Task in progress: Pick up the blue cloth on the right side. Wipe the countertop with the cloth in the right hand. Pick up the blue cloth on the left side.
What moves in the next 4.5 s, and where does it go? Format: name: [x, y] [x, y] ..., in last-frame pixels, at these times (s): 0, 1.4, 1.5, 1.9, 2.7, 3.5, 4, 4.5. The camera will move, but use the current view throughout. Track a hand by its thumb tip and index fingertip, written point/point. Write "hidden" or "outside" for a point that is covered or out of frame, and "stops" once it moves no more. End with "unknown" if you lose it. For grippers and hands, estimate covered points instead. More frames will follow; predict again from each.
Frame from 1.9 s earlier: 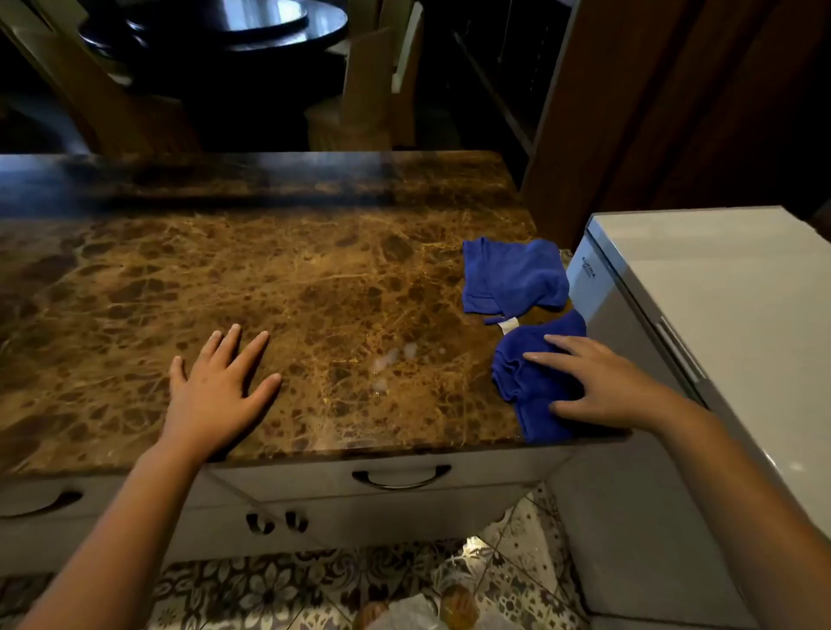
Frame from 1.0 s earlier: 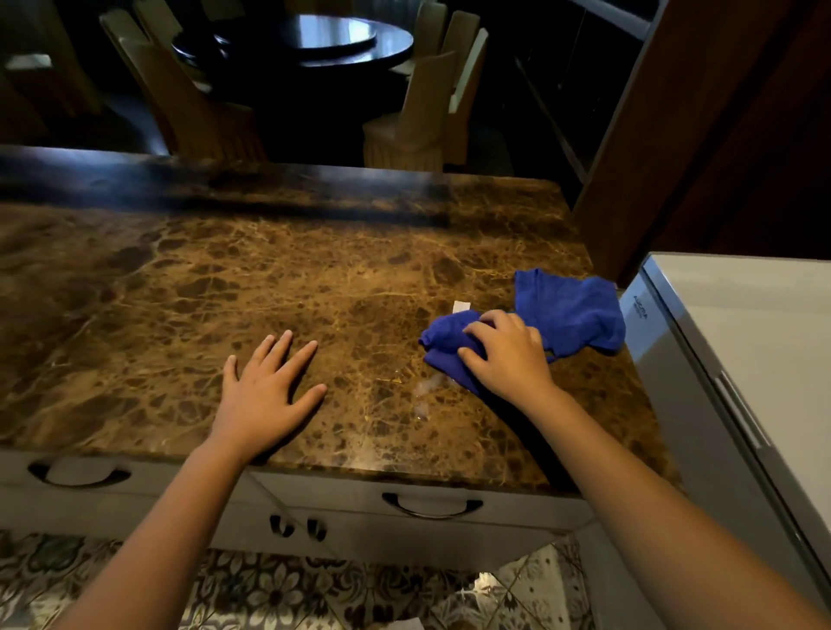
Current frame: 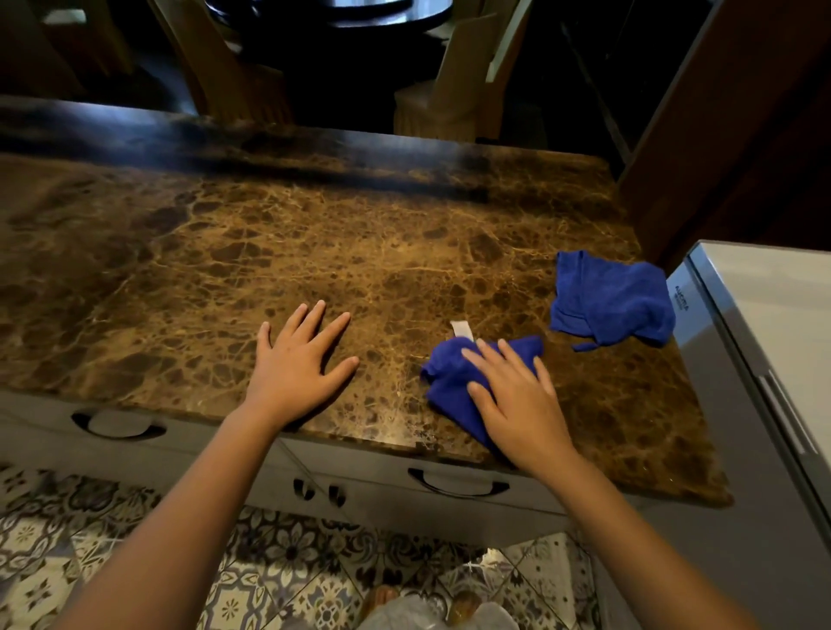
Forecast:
dark blue cloth with white tag: [478, 384] [772, 383] [773, 377] [637, 404] [656, 422] [677, 426] [670, 428] [687, 428]
lighter blue cloth: [612, 300] [612, 300] [612, 300] [612, 300] [612, 300] [613, 298] [607, 307] [501, 277]
left hand: [356, 355]/[347, 311] [504, 409]/[494, 349] [503, 409]/[492, 350] [505, 410]/[493, 350] [506, 410]/[493, 350] [626, 321]/[642, 287] [623, 329]/[629, 294] [516, 265]/[519, 237]
right hand: [469, 377]/[462, 345] [783, 383]/[778, 339] [785, 378]/[777, 334] [636, 431]/[636, 373] [621, 442]/[633, 374] [613, 425]/[625, 365] [612, 427]/[619, 370] [606, 415]/[602, 357]

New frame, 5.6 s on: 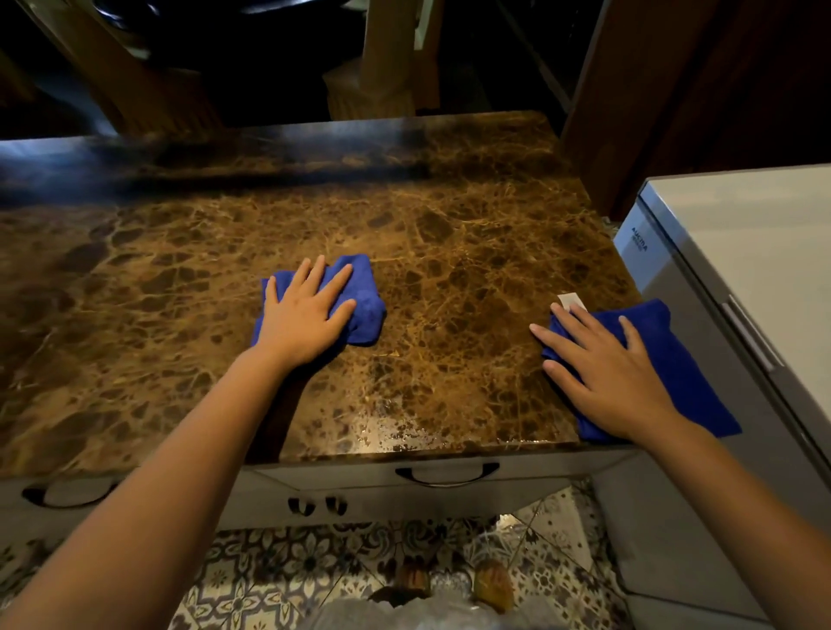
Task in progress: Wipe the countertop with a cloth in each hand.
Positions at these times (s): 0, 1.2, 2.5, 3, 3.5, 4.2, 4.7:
lighter blue cloth: [325, 305] [373, 457] [407, 445] [435, 307] [511, 419] [404, 424] [361, 400]
left hand: [350, 298]/[347, 264] [391, 477]/[419, 432] [412, 447]/[440, 418] [466, 302]/[461, 263] [550, 438]/[570, 390] [420, 433]/[433, 383] [395, 392]/[364, 342]
right hand: [547, 358]/[533, 321] [545, 360]/[534, 322] [548, 357]/[535, 323] [570, 338]/[586, 302] [577, 336]/[580, 297] stops

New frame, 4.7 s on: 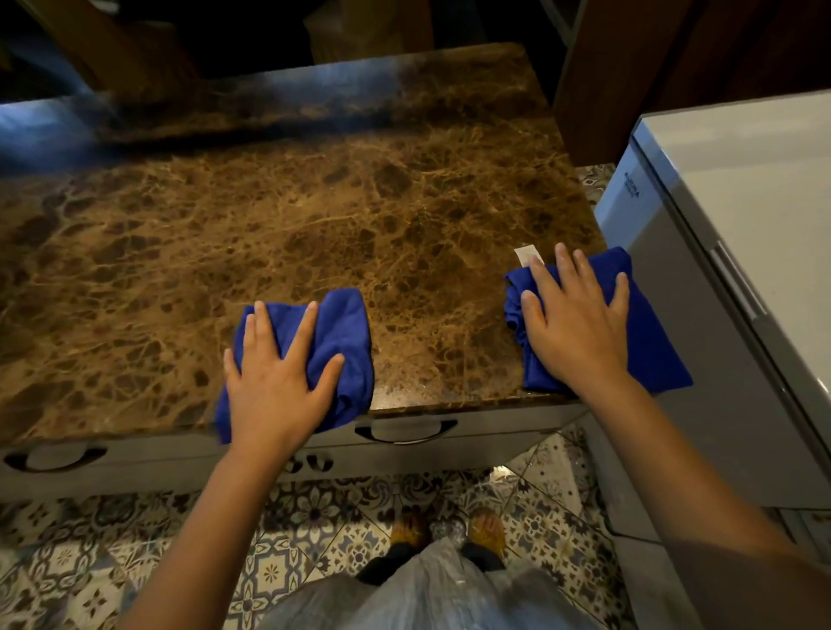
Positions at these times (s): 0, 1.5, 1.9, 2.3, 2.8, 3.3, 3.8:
lighter blue cloth: [301, 364] [440, 384] [456, 361] [492, 214] [538, 203] [531, 192] [531, 196]
left hand: [338, 355]/[309, 304] [466, 428]/[498, 375] [448, 373]/[485, 329] [478, 229]/[505, 181] [554, 200]/[567, 170] [571, 209]/[568, 161] [573, 227]/[582, 187]
right hand: [526, 291]/[536, 253] [540, 309]/[531, 267] stops

